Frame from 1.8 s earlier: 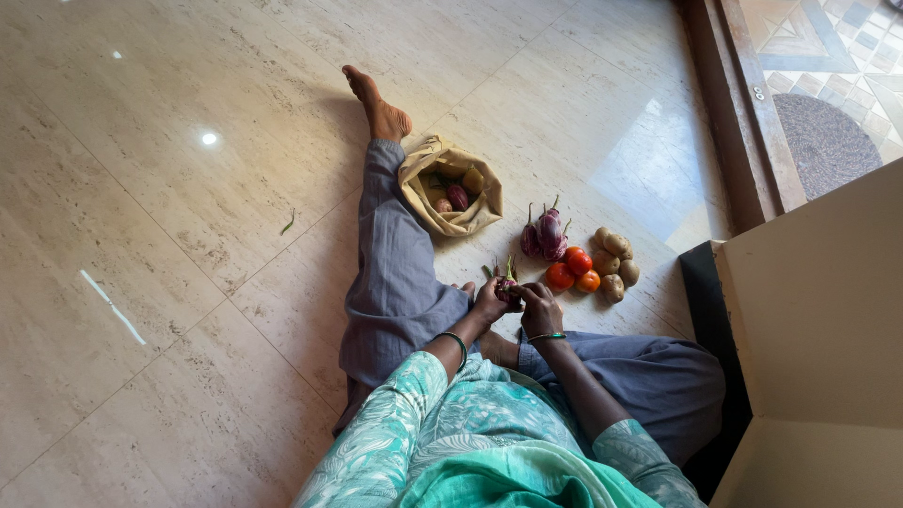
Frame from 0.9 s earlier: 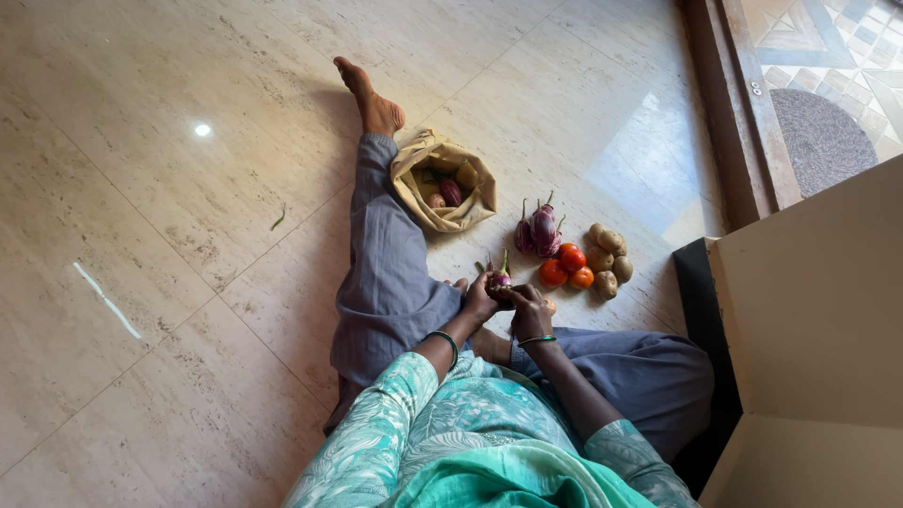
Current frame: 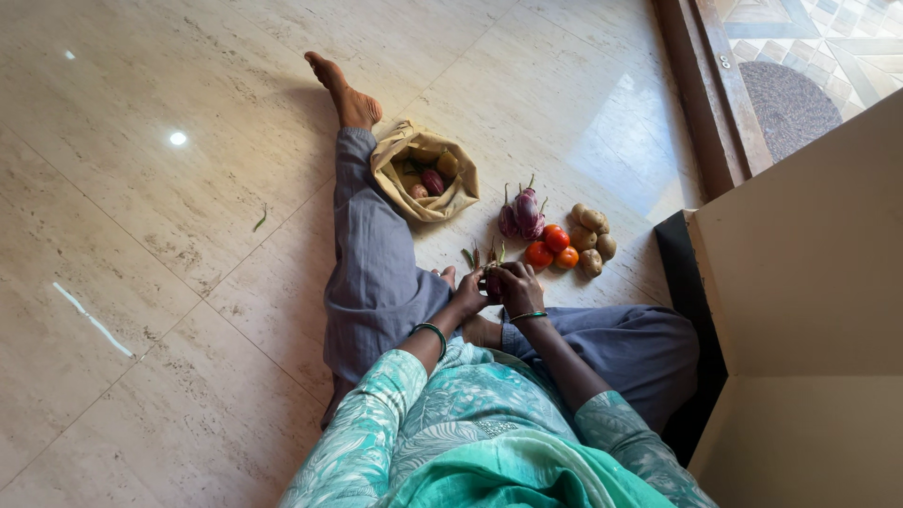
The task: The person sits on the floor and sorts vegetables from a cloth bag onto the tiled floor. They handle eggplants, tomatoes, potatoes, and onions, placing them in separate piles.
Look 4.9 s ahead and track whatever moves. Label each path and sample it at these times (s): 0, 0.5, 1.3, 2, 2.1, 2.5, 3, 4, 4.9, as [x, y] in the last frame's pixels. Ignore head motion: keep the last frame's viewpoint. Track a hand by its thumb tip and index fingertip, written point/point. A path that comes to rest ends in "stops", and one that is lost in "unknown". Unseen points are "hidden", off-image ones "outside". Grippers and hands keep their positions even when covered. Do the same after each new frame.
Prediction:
purple striped eggplant: [492, 282] [494, 279] [478, 250] [480, 254] [481, 251] [479, 256] [478, 260] [484, 267] [481, 259]
left hand: [508, 298]/[505, 268] [502, 297]/[493, 265] [492, 266]/[479, 231] [495, 269]/[480, 238] [496, 270]/[477, 237] [494, 271]/[477, 235] [494, 274]/[475, 237] [498, 284]/[488, 252] [495, 276]/[481, 241]
right hand: [503, 284]/[492, 268] [504, 275]/[493, 259] [502, 274]/[484, 257] [498, 273]/[481, 257] [501, 269]/[484, 254] [498, 270]/[482, 250] [491, 268]/[478, 246] [497, 265]/[484, 249] [499, 262]/[486, 245]

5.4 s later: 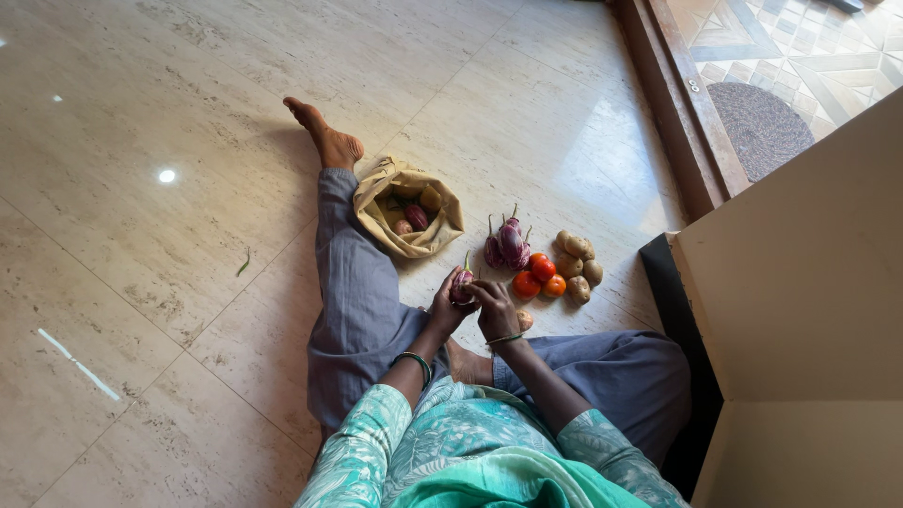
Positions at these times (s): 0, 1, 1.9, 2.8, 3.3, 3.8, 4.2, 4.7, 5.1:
purple striped eggplant: [463, 286] [464, 288] [463, 291] [464, 283] [464, 287] [465, 289] [460, 282] [460, 285] [449, 265]
bunch of green chilies: [471, 296] [461, 301] hidden [459, 294] [458, 293] [457, 292] [456, 291] [467, 298] [535, 286]
left hand: [481, 303]/[462, 267] [482, 305]/[459, 268] [478, 309]/[462, 270] [472, 301]/[461, 272] [474, 304]/[466, 269] [478, 306]/[464, 270] [469, 298]/[459, 268] [471, 302]/[459, 266] [464, 276]/[444, 251]
right hand: [485, 302]/[466, 286] [482, 310]/[462, 298] [469, 280]/[457, 269] [475, 302]/[459, 287] [477, 282]/[465, 269] [478, 281]/[467, 267] [475, 303]/[458, 287] [481, 296]/[463, 283] [545, 298]/[529, 279]

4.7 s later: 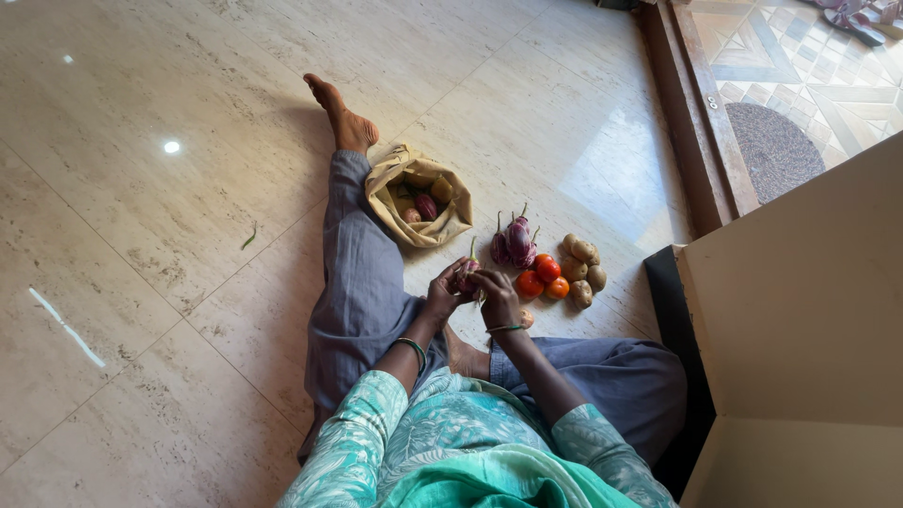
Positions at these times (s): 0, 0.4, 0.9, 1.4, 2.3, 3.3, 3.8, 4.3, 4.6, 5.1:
purple striped eggplant: [467, 277] [457, 256] [470, 239] [475, 239] [480, 246] stops
small pink onion: [411, 214] [411, 214] [411, 214] [411, 214] [415, 218] [418, 232] [487, 309] [486, 311] [487, 304] [484, 294]
bunch of green chilies: [474, 289] [542, 283] [633, 302] [626, 299] [631, 305] [622, 290] [500, 310] stops
left hand: [477, 295]/[467, 258] [471, 269]/[452, 242] [470, 249]/[468, 225] [468, 252]/[472, 225] [413, 216]/[415, 194] [417, 225]/[407, 221] [489, 320]/[486, 299] [492, 315]/[485, 295] [490, 309]/[482, 289] [491, 303]/[480, 281]
right hand: [488, 289]/[472, 274] [551, 296]/[536, 276] [644, 306]/[642, 287] [637, 299]/[635, 281] [642, 302]/[635, 283] [630, 292]/[632, 275] [510, 319]/[499, 305] [509, 316]/[503, 299] [508, 315]/[505, 298] [508, 325]/[495, 305]

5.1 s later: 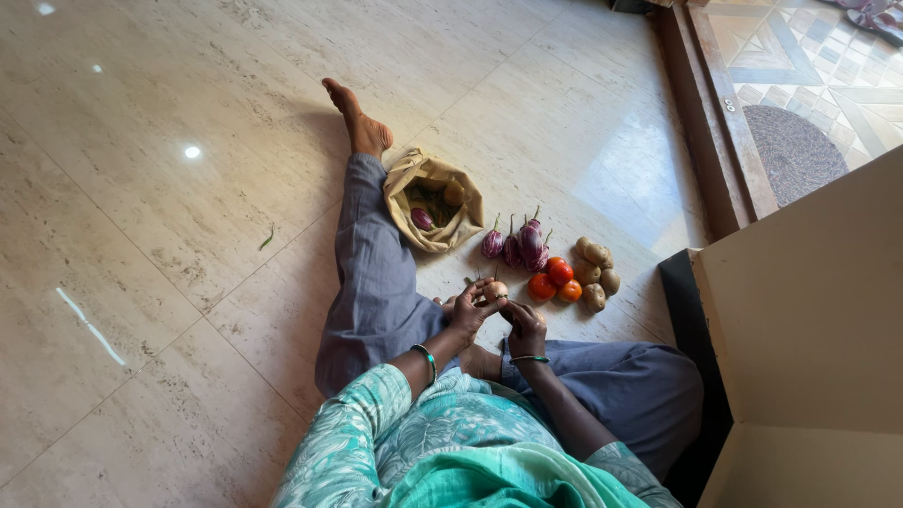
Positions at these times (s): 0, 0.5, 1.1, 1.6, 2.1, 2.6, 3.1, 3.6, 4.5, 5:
small pink onion: [495, 291] [494, 295] [498, 303] [475, 281] [504, 308] [494, 304] [501, 312] [499, 306] [495, 303] [492, 298]
bunch of green chilies: [512, 310] [511, 305] [515, 308] [590, 292] [519, 312] [514, 313] [547, 311] [519, 311] [510, 301] [508, 299]
left hand: [503, 300]/[492, 278] [506, 306]/[497, 282] [506, 310]/[501, 294] [476, 284]/[472, 275] [508, 319]/[501, 299] [507, 313]/[498, 294] [511, 321]/[501, 300] [511, 314]/[502, 296] [508, 306]/[499, 289] [503, 296]/[496, 285]
right hand: [519, 322]/[507, 301] [519, 313]/[510, 297] [520, 311]/[514, 294] [595, 298]/[597, 281] [523, 314]/[517, 300] [519, 315]/[516, 303] [553, 314]/[544, 303] [520, 308]/[515, 296] stops

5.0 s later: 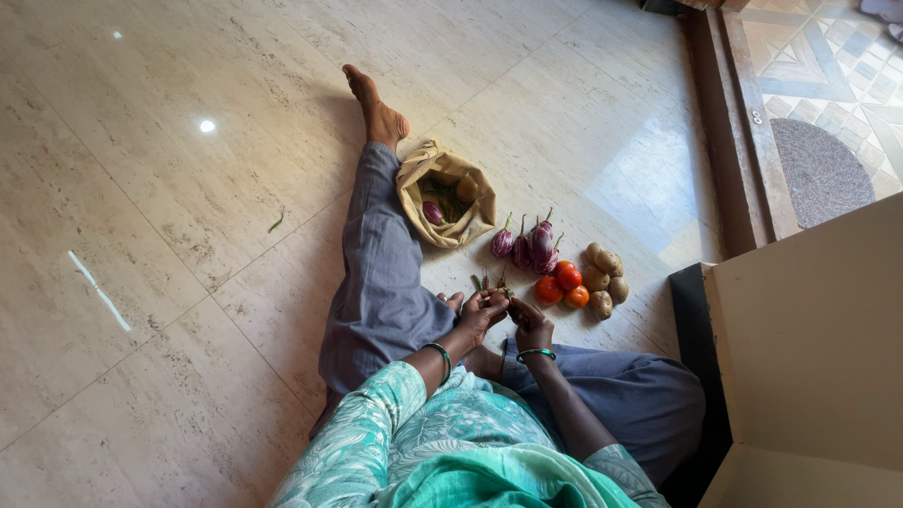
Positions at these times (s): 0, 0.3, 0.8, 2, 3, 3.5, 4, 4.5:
bunch of green chilies: [512, 302] [517, 307] [515, 302] [517, 307] [518, 314] [519, 312] [517, 311] [533, 321]
left hand: [508, 299]/[501, 287] [512, 305]/[501, 290] [511, 302]/[504, 294] [516, 310]/[508, 291] [514, 322]/[510, 301] [515, 320]/[508, 301] [515, 314]/[504, 295] [507, 311]/[503, 292]
right hand: [523, 316]/[516, 298] [522, 315]/[520, 296] [525, 318]/[517, 297] [520, 316]/[516, 296] [525, 322]/[514, 303] [516, 312]/[514, 303] [517, 311]/[514, 303] [527, 329]/[546, 312]

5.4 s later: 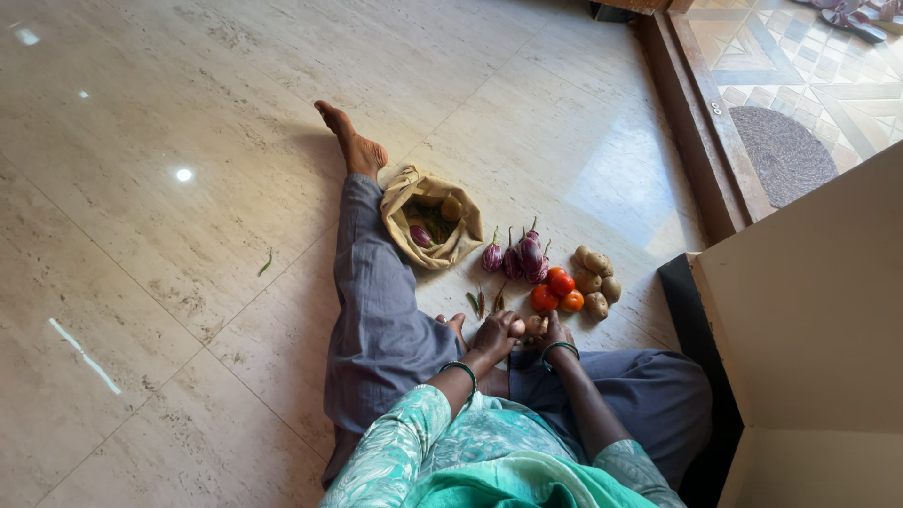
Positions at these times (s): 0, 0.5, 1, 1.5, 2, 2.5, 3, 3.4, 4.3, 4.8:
bunch of green chilies: [536, 339] [544, 338] [582, 336] [588, 333] [583, 331] [582, 330] [585, 323] stops
left hand: [519, 339]/[518, 319] [511, 339]/[522, 316] [488, 315]/[490, 295] [411, 250]/[419, 238] [430, 264]/[434, 253] [435, 254]/[436, 251] [450, 230]/[461, 210] [453, 213]/[442, 196] [441, 226]/[435, 218] [430, 219]/[423, 214]
right hand: [528, 338]/[544, 310] [535, 341]/[554, 315] [581, 335]/[578, 324] [590, 329]/[584, 318] [587, 330]/[582, 318] [585, 326]/[580, 317] [588, 319]/[584, 308] stops

